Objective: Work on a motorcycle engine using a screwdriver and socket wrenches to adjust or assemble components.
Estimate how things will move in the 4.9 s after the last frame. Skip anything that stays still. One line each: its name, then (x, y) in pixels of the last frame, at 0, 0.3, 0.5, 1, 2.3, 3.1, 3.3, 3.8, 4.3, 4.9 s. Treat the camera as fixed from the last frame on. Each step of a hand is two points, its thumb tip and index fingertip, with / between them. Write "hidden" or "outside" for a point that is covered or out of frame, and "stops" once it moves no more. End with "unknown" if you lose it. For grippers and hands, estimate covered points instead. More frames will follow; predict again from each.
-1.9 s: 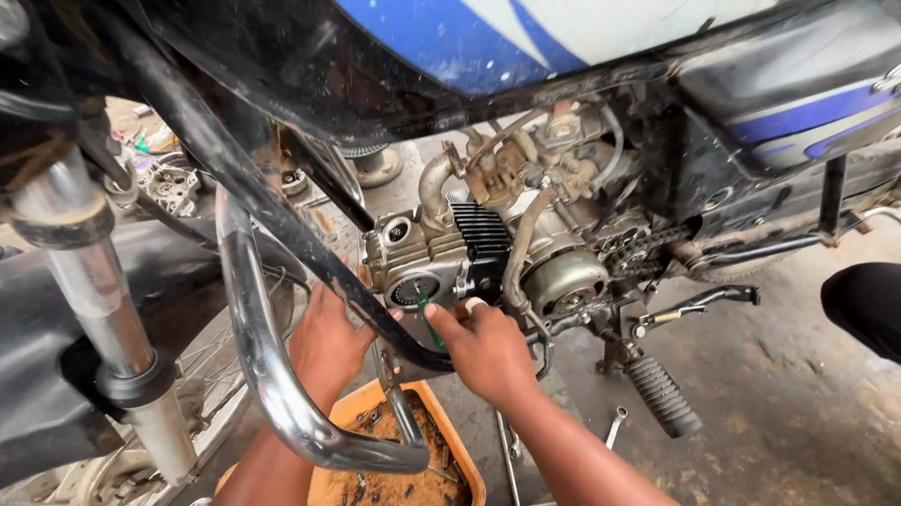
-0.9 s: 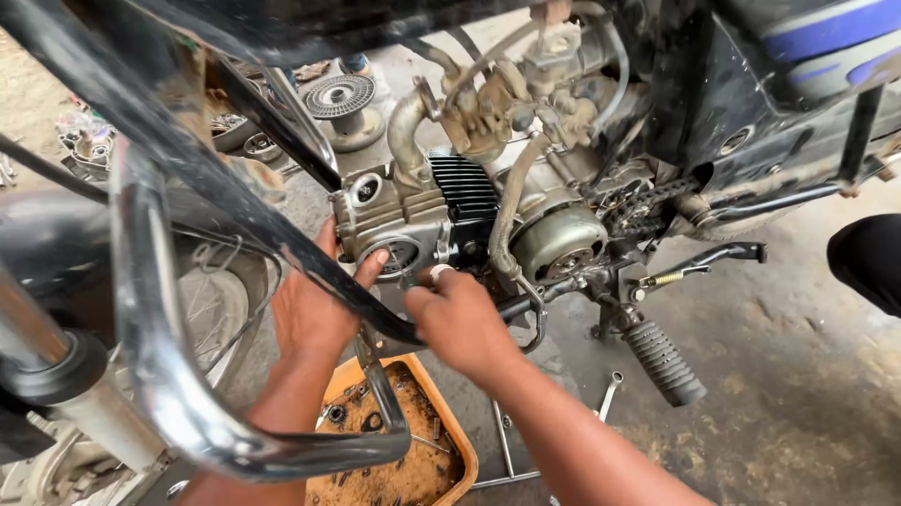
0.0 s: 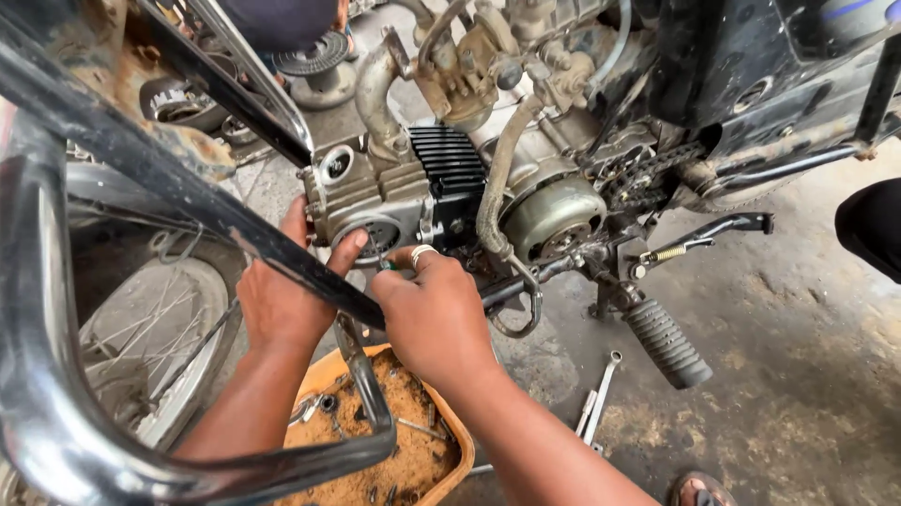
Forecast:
green-handled screwdriver: (387, 266) (389, 282) (411, 294) (416, 275) (417, 253) (386, 270) (383, 275) (375, 278) (375, 276) (417, 271)
right hand: (388, 274)/(397, 259) (389, 295)/(400, 273) (413, 314)/(420, 285) (424, 298)/(420, 274) (414, 266)/(414, 250) (360, 283)/(383, 261) (360, 291)/(378, 265) (344, 276)/(345, 265) (343, 281)/(350, 259) (416, 282)/(413, 255)

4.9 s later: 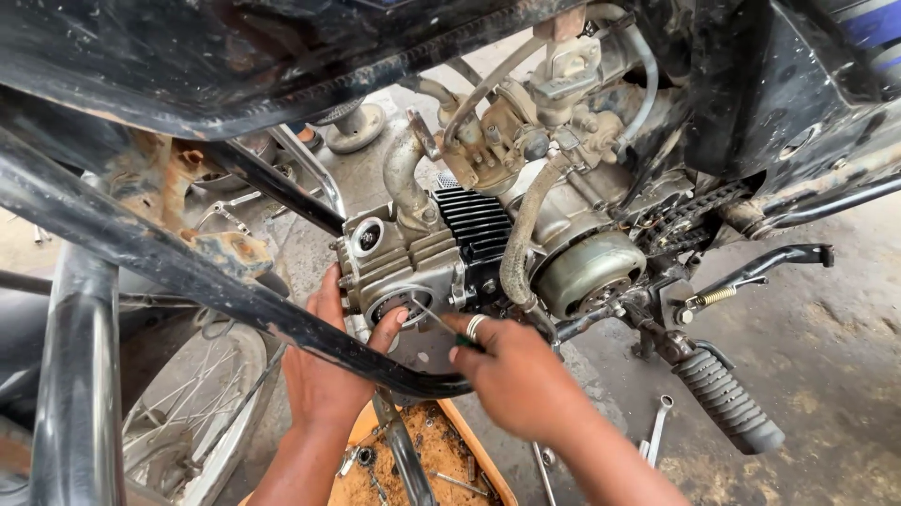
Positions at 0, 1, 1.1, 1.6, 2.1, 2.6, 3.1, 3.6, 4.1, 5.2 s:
green-handled screwdriver: (452, 332) (425, 343) (424, 345) (412, 355) (408, 355) (419, 352) (422, 343) (411, 350) (411, 348) (431, 348)
right hand: (453, 351)/(448, 320) (419, 360)/(407, 344) (416, 359)/(406, 343) (406, 372)/(393, 354) (406, 379)/(400, 363) (415, 380)/(418, 360) (412, 359)/(403, 346) (406, 371)/(401, 354) (404, 370)/(401, 353) (428, 368)/(428, 355)

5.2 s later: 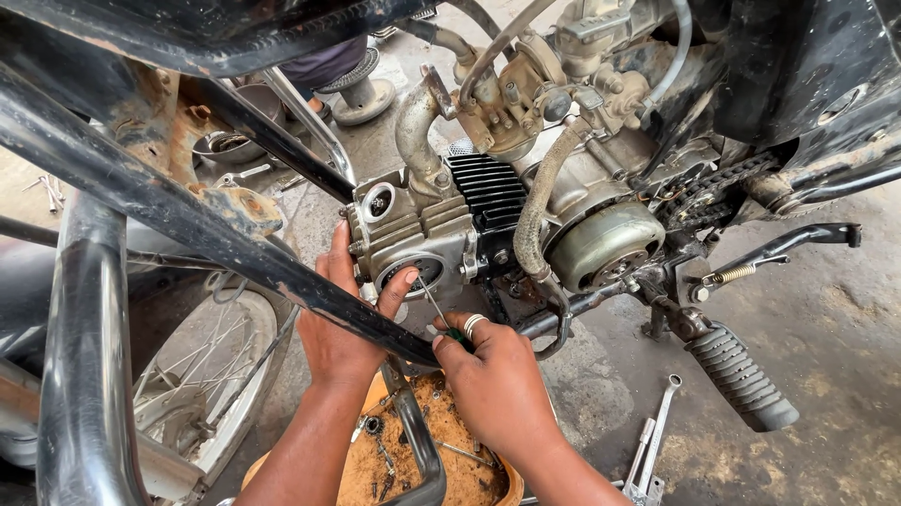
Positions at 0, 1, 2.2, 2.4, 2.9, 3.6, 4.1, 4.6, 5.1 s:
green-handled screwdriver: (445, 320) (450, 316) (447, 314) (445, 309) (434, 319) (437, 314) (425, 320) (447, 313) (449, 313)

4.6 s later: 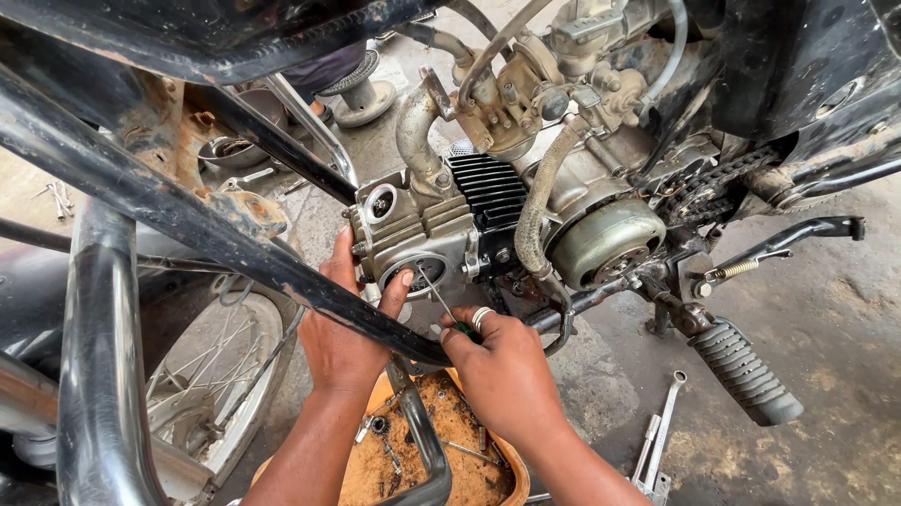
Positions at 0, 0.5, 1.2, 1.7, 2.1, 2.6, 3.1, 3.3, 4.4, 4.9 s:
left hand: (410, 275)/(341, 232) (411, 277)/(340, 230) (427, 270)/(332, 201) (422, 270)/(334, 203) (425, 268)/(348, 198) (416, 261)/(383, 201) (420, 269)/(375, 211) (423, 268)/(374, 212) (419, 274)/(371, 216) (419, 274)/(367, 214)

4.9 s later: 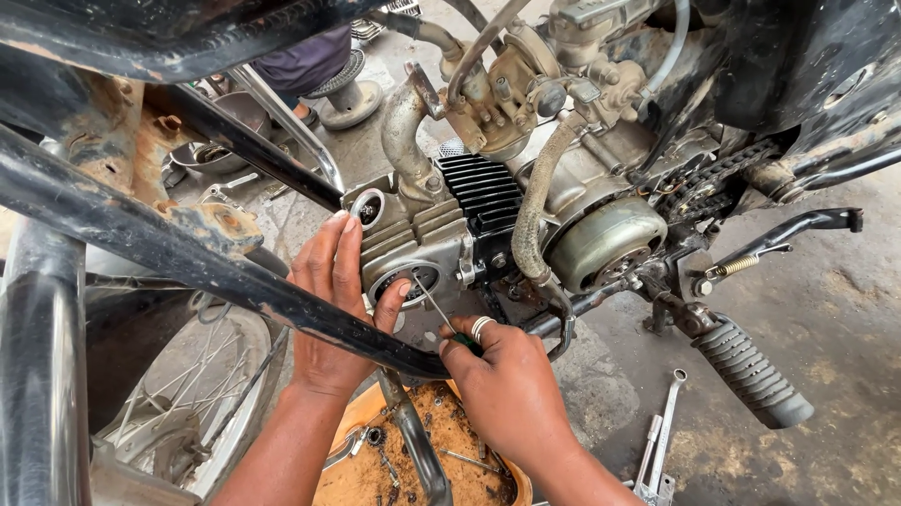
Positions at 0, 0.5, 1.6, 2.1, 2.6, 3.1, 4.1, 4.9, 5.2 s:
green-handled screwdriver: (450, 326) (451, 324) (453, 323) (445, 321) (447, 323) (460, 322) (469, 301) (443, 307) (442, 329)
left hand: (412, 284)/(354, 222) (411, 286)/(353, 223) (401, 293)/(330, 232) (419, 293)/(322, 230) (407, 284)/(315, 222) (404, 285)/(318, 221) (407, 290)/(329, 223) (415, 277)/(333, 214) (414, 276)/(330, 222)
right hand: (447, 345)/(450, 332) (445, 343)/(450, 337) (449, 343)/(452, 338) (442, 341)/(446, 332) (443, 342)/(446, 332) (459, 341)/(458, 324) (469, 315)/(484, 310) (436, 331)/(452, 323) (447, 341)/(441, 324)

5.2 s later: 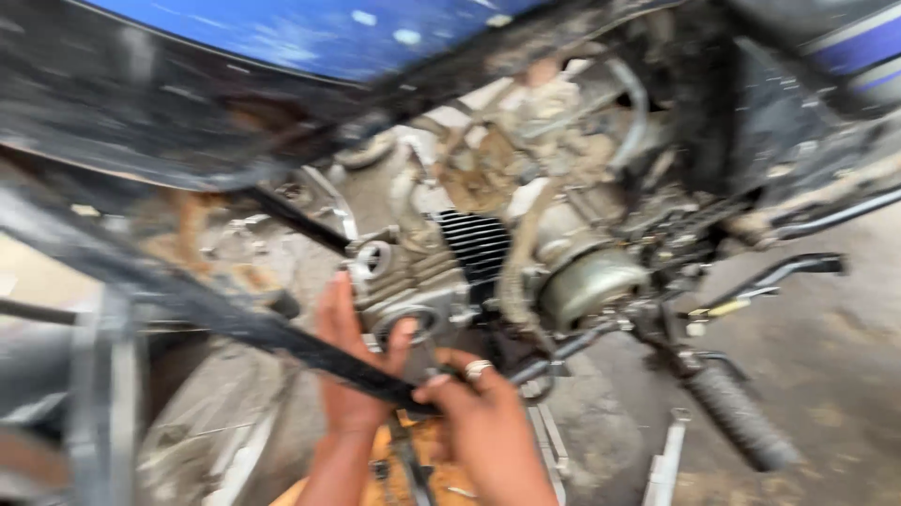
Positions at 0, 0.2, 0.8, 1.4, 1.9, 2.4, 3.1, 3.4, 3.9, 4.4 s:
green-handled screwdriver: (435, 365) (443, 346) (418, 356) (420, 346) (420, 334) (414, 335) (423, 361) (429, 363) (423, 351) (417, 352)
right hand: (438, 377)/(435, 361) (450, 359)/(436, 343) (399, 381)/(432, 344) (370, 399)/(435, 344) (344, 395)/(427, 341) (355, 403)/(431, 350) (409, 386)/(425, 349) (435, 383)/(433, 349) (419, 375)/(427, 343) (404, 368)/(420, 336)

